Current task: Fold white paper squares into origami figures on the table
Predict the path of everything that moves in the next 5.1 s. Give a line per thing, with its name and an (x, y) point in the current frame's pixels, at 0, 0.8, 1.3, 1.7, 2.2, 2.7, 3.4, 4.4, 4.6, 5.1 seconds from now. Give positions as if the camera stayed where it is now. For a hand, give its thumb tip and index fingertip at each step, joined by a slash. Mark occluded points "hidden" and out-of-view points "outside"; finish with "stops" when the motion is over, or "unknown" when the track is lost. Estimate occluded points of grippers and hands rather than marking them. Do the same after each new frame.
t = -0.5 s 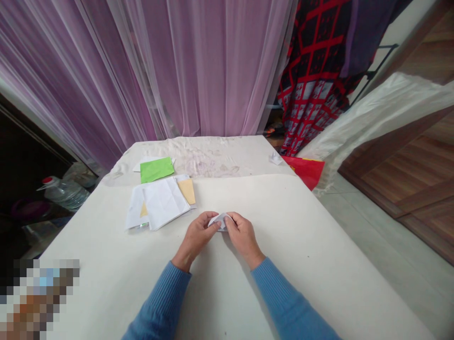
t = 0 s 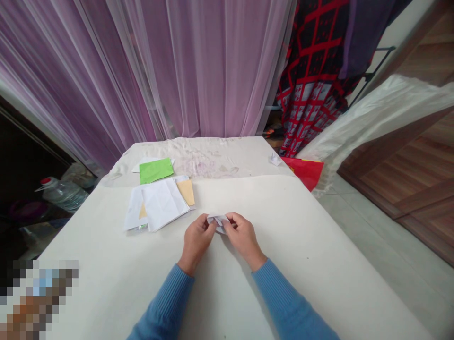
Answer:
left hand: (214, 221)/(215, 224) (215, 224)/(214, 230) (215, 226)/(213, 233) (211, 227)/(210, 220) (213, 227)/(212, 226) stops
right hand: (224, 220)/(221, 223) (227, 222)/(226, 228) (230, 223)/(228, 228) (230, 225)/(227, 223) (232, 224)/(227, 225) (229, 227)/(219, 228) (223, 228)/(221, 230) (222, 231)/(219, 235) (225, 229)/(221, 235) (222, 246)/(227, 234)

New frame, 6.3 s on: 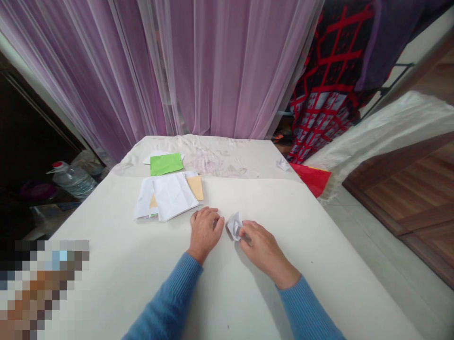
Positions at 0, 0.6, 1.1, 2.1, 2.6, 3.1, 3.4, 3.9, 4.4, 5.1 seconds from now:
small white origami figure: (234, 226) (233, 226) (232, 229) (232, 226) (247, 205) (276, 170) (273, 164) stops
left hand: (220, 218)/(221, 222) (223, 223)/(220, 219) (226, 227)/(223, 232) (219, 214)/(220, 218) (215, 211)/(216, 215) unknown
right hand: (247, 240)/(241, 239) (239, 221)/(239, 232) (239, 228)/(239, 234) (242, 235)/(240, 230) (255, 217)/(250, 217) (280, 177)/(277, 178) (279, 169)/(276, 170) (278, 168)/(276, 166) (278, 171)/(281, 165) (276, 174)/(278, 166)

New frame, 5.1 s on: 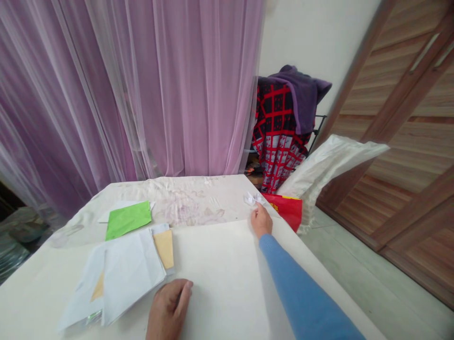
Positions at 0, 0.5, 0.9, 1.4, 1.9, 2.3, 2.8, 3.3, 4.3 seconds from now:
creased white paper sheet: (133, 273) (133, 273) (133, 273) (128, 262) (144, 265) (198, 313) outside outside (227, 294)
tan envelope with white papers: (164, 248) (164, 248) (164, 248) (164, 248) (164, 248) (164, 248) (164, 248) (164, 248) (140, 257)
left hand: (189, 283)/(190, 292) (188, 280)/(190, 296) (171, 300)/(175, 294) (136, 288)/(145, 274) (116, 271)/(132, 256) (160, 304)/(169, 281) outside/(175, 309) outside (142, 274)/(143, 270)
right hand: (255, 212)/(256, 203) (243, 244)/(242, 232) (238, 269)/(233, 259) (236, 271)/(228, 265) (228, 270)/(225, 260) (235, 286)/(215, 275) outside/(220, 301) outside (241, 296)/(237, 279)

